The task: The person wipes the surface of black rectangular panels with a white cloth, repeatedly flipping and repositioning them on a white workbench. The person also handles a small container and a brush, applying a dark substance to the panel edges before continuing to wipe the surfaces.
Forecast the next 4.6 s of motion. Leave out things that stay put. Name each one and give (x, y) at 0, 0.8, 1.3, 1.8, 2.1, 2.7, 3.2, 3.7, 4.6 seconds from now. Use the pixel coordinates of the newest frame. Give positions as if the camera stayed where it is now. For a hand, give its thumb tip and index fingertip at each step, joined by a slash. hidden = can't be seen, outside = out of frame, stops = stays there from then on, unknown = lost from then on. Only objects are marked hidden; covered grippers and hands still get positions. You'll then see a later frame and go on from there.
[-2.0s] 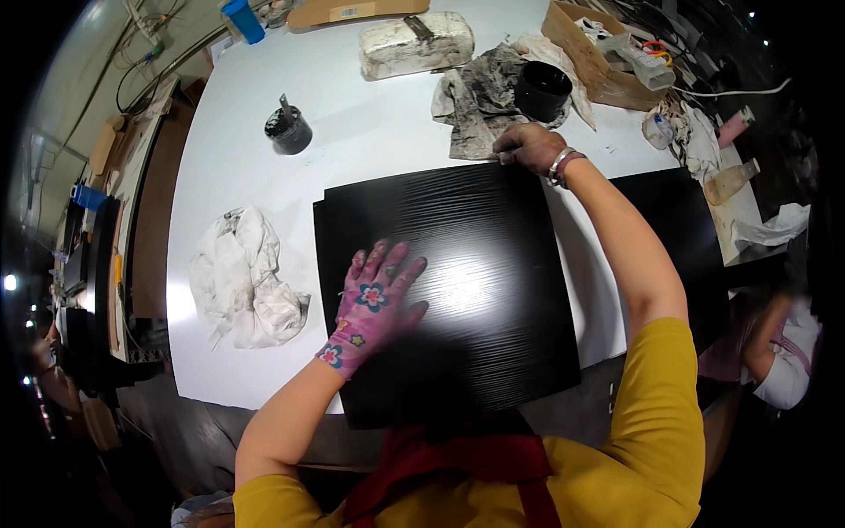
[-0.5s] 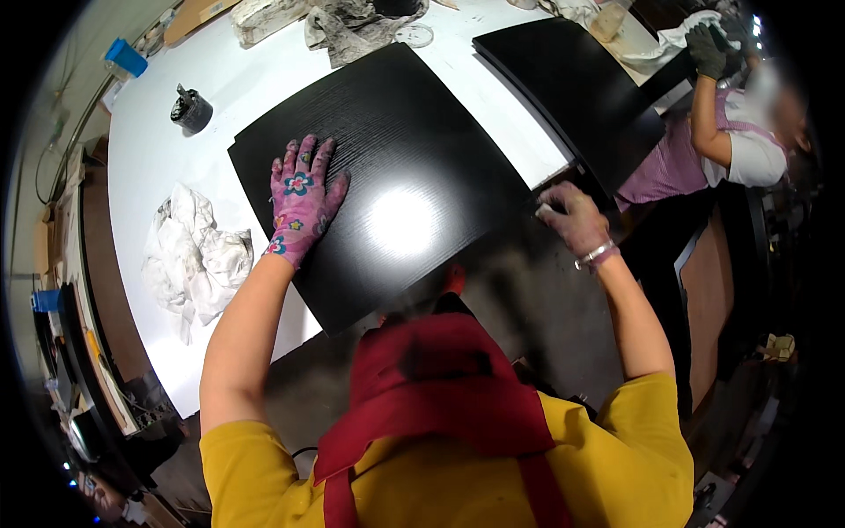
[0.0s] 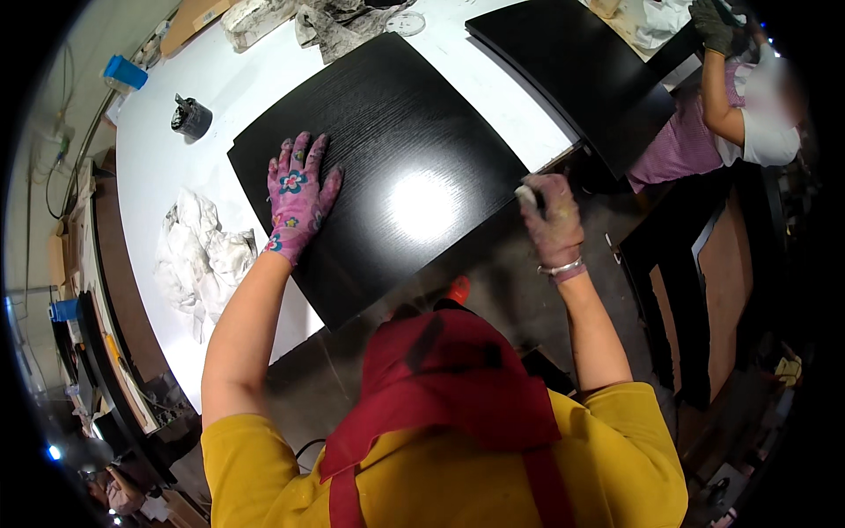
white wiping cloth: (201, 257) (201, 257) (201, 257) (201, 257) (201, 257) (201, 257) (201, 257) (222, 258) (330, 307)
small black-stained sponge applicator: (526, 195) (346, 334) (371, 223) (316, 323) (327, 332) (249, 208) (237, 87) (369, 109) (343, 116)
right hand: (525, 194)/(532, 177) (354, 334)/(347, 321) (372, 209)/(358, 206) (319, 318)/(313, 324) (335, 318)/(333, 326) (257, 194)/(255, 204) (232, 84)/(230, 88) (369, 92)/(349, 98) (348, 101)/(331, 105)

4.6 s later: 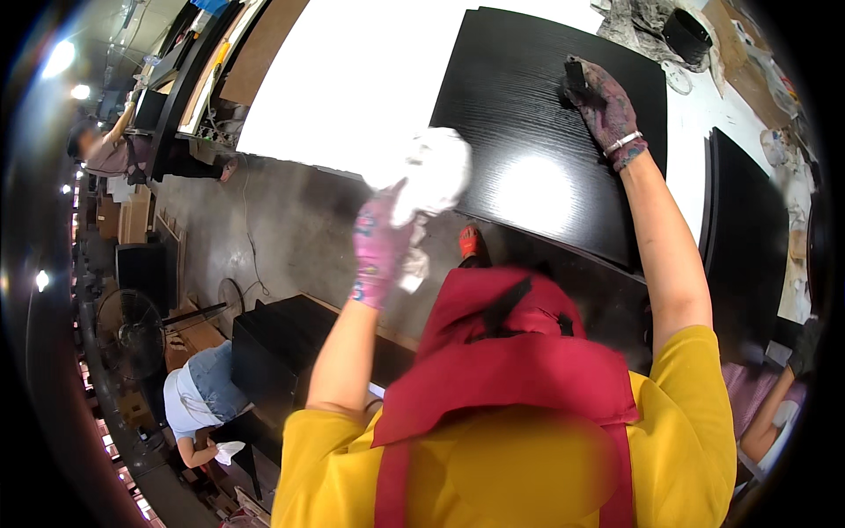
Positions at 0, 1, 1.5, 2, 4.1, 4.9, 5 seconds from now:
white wiping cloth: (422, 178) (486, 199) (359, 251) (534, 236) outside (556, 12) (559, 4)
small black-stained sponge applicator: (574, 78) (587, 96) (590, 96) (590, 93) (578, 193) (581, 181) (586, 166)
left hand: (412, 217)/(396, 186) (485, 266)/(493, 209) (357, 261)/(344, 229) (519, 288)/(540, 230) outside (547, 25)/(541, 8) (546, 13)/outside
right hand: (590, 73)/(574, 62) (605, 101)/(590, 82) (606, 90)/(587, 77) (610, 90)/(593, 78) (581, 191)/(569, 170) (586, 178)/(578, 161) (588, 164)/(579, 146)

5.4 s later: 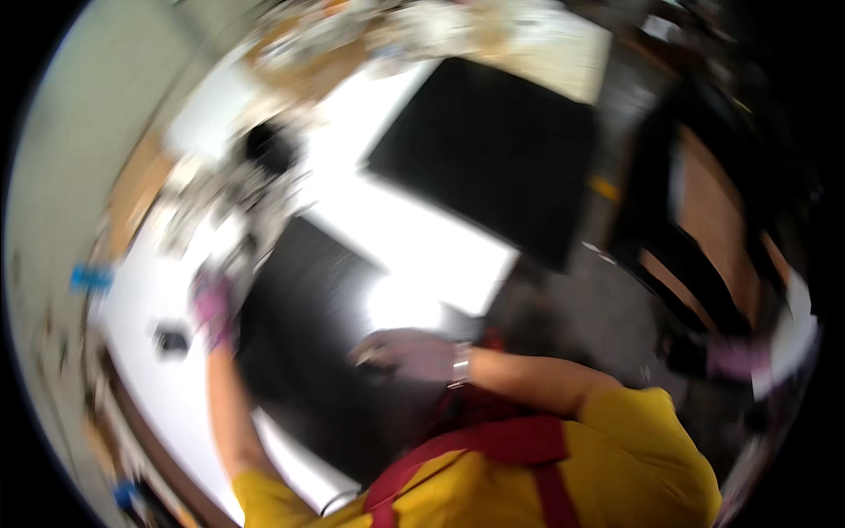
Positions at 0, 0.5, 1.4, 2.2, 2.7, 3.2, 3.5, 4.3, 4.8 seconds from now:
black wood-grain panel: (346, 346) (346, 346) (346, 346) (329, 351) (324, 340) (346, 286) (477, 185) (500, 150) (490, 142)
white wiping cloth: (218, 253) (270, 227) (224, 330) (216, 420) stops
small black-stained sponge applicator: (374, 362) (386, 362) (389, 354) (433, 339) (467, 326) (622, 232) (638, 233) (585, 244) (404, 268)
left hand: (224, 279)/(206, 271) (290, 228)/(274, 219) (250, 339)/(231, 327) (238, 377)/(243, 375) (235, 379)/(246, 365) (224, 385)/(211, 352) (352, 238)/(342, 212) (434, 213)/(423, 205) (246, 306)/(235, 300)
right hand: (370, 362)/(356, 359) (392, 350)/(370, 350) (405, 358)/(378, 351) (424, 318)/(426, 333) (480, 312)/(438, 303) (657, 231)/(605, 202) (661, 225)/(624, 201) (603, 234)/(558, 217) (404, 259)/(393, 260)

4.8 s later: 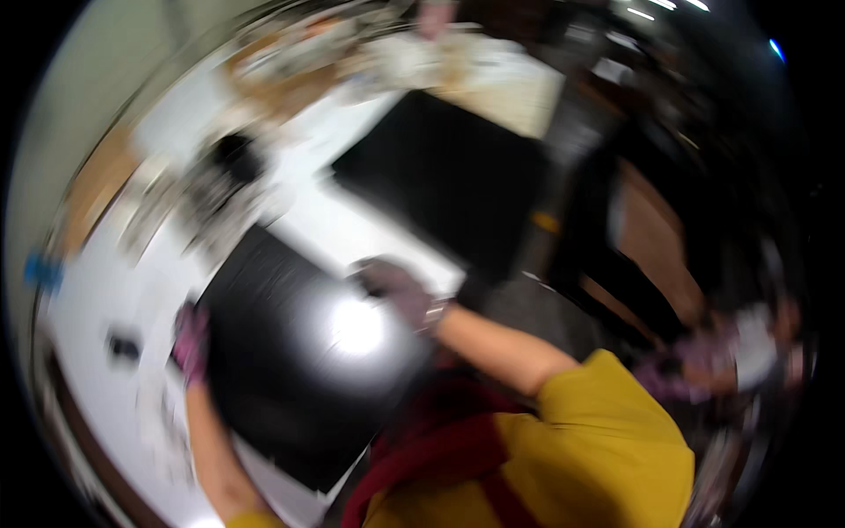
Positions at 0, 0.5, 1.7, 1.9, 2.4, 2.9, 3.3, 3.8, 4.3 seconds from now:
small black-stained sponge applicator: (366, 279) (372, 289) (408, 331) (447, 321) (442, 329) (251, 310) (177, 355) (212, 310) (295, 203)
left hand: (202, 312)/(190, 305) (218, 298)/(210, 291) (238, 339)/(226, 318) (266, 367)/(258, 347) (309, 391)/(284, 368) (307, 384)/(280, 364) (315, 386)/(281, 363) (313, 389)/(281, 366) (302, 390)/(274, 366)
right hand: (367, 270)/(355, 272) (389, 280)/(367, 273) (434, 322)/(417, 327) (462, 312)/(454, 317) (454, 313)/(436, 319) (245, 312)/(239, 303) (173, 356)/(173, 344) (211, 310)/(212, 304) (293, 202)/(292, 196)

